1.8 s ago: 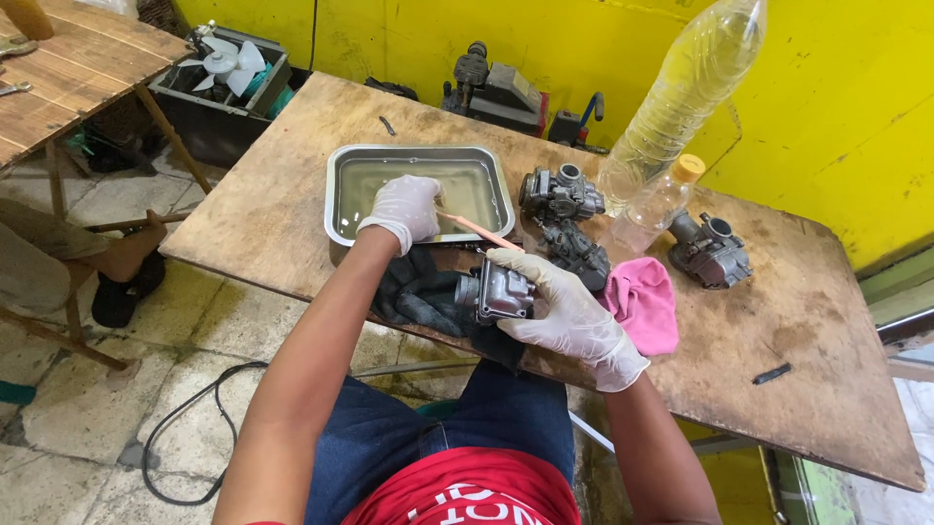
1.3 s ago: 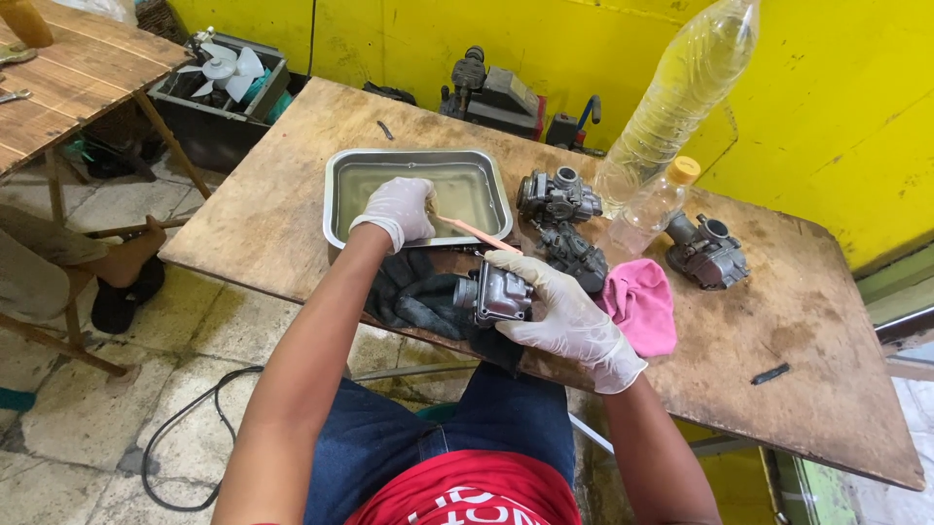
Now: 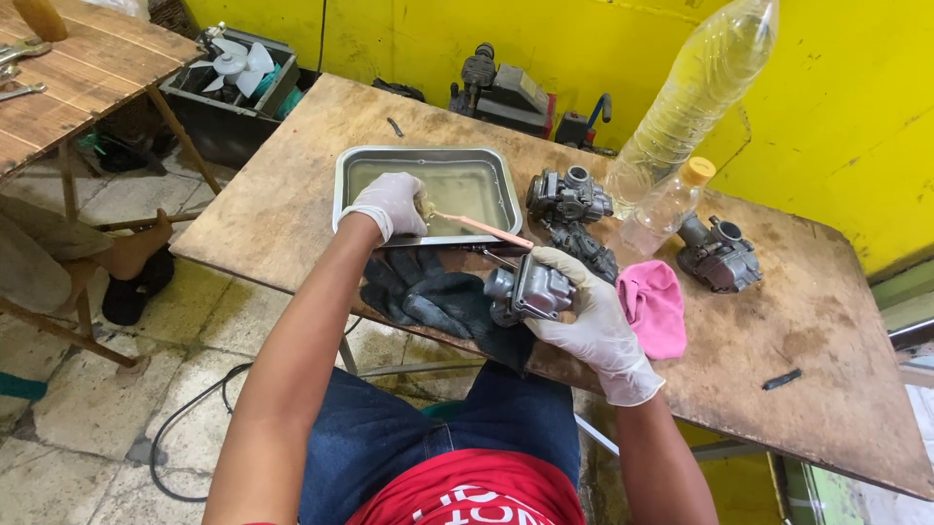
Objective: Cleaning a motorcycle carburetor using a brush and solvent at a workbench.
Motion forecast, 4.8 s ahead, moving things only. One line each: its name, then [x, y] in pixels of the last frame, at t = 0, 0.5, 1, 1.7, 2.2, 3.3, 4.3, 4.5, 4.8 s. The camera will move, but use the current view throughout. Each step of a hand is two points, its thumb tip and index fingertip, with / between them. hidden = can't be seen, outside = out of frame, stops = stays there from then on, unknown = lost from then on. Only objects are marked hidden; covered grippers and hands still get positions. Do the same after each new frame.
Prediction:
silver carburetor with square float bowl: [531, 290] [547, 292] [557, 291] [560, 290] [555, 280] [458, 287] [438, 285] [442, 289] [442, 302]
left hand: [426, 235]/[422, 214] [421, 233]/[419, 213] [421, 232]/[415, 208] [482, 315]/[491, 295] [481, 294]/[487, 276] [470, 344]/[456, 224] [457, 325]/[438, 248] [463, 328]/[443, 251] [462, 338]/[439, 263]
right hand: [517, 322]/[534, 251] [534, 324]/[559, 249] [545, 321]/[573, 246] [551, 318]/[578, 247] [548, 305]/[575, 235] [460, 327]/[459, 236] [491, 316]/[486, 305] [483, 321]/[484, 316] [487, 308]/[482, 305]

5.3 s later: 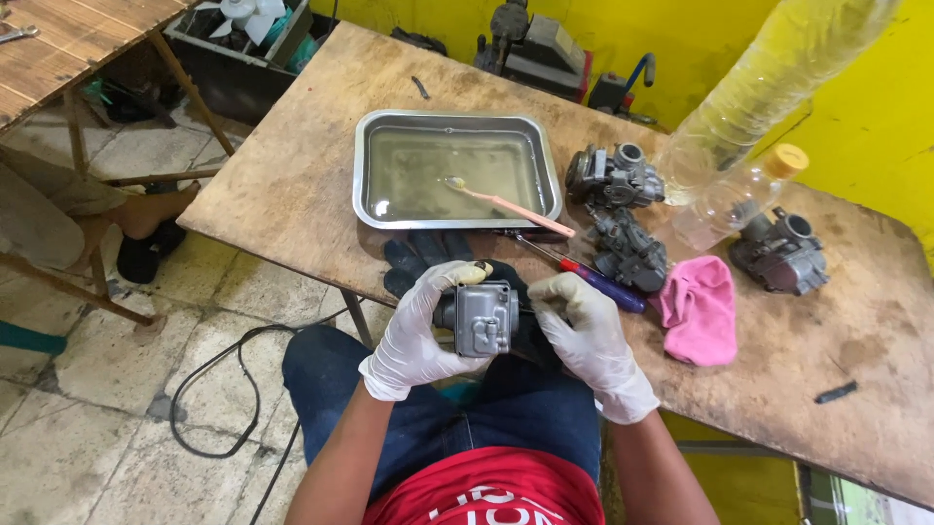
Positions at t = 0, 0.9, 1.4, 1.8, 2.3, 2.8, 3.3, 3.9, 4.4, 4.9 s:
silver carburetor with square float bowl: [480, 318] [484, 272] [488, 273] [493, 262] [497, 259] [496, 257] stops
left hand: [502, 349]/[479, 276] [492, 304]/[487, 232] [505, 309]/[483, 228] [512, 304]/[481, 216] [515, 306]/[480, 219] [516, 303]/[481, 217] [515, 303]/[479, 217] stops
right hand: [537, 301]/[528, 295] [545, 316]/[559, 314] [521, 299]/[544, 307] [536, 287]/[553, 276] [529, 273]/[546, 262] [522, 272]/[532, 266] [533, 271]/[535, 266] [557, 268]/[545, 245] [528, 315]/[524, 305] [533, 305]/[525, 303]

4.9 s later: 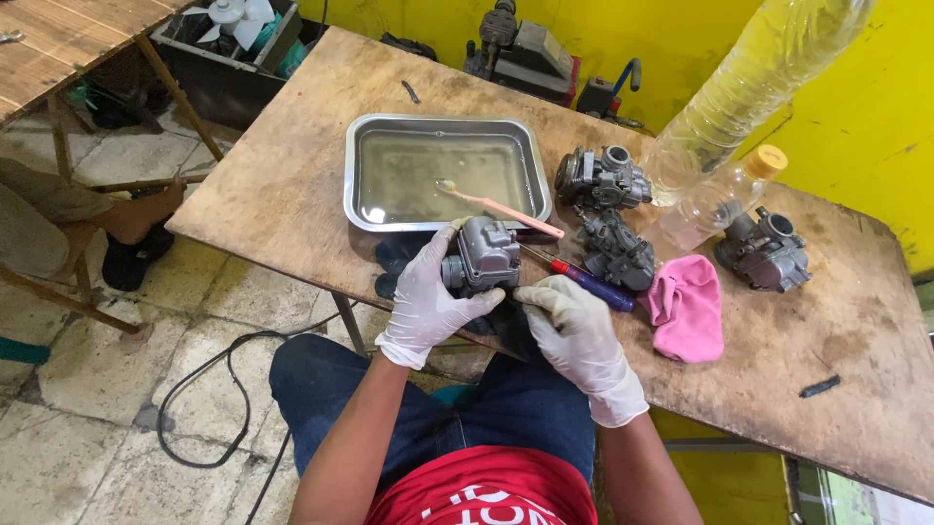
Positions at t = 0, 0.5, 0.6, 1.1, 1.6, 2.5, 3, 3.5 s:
right hand: [526, 306]/[518, 304] [499, 262]/[498, 259] [495, 263]/[495, 261] [486, 273]/[478, 271] [491, 277]/[483, 271] [491, 279]/[482, 279] [491, 274]/[481, 265] [490, 275]/[479, 266]

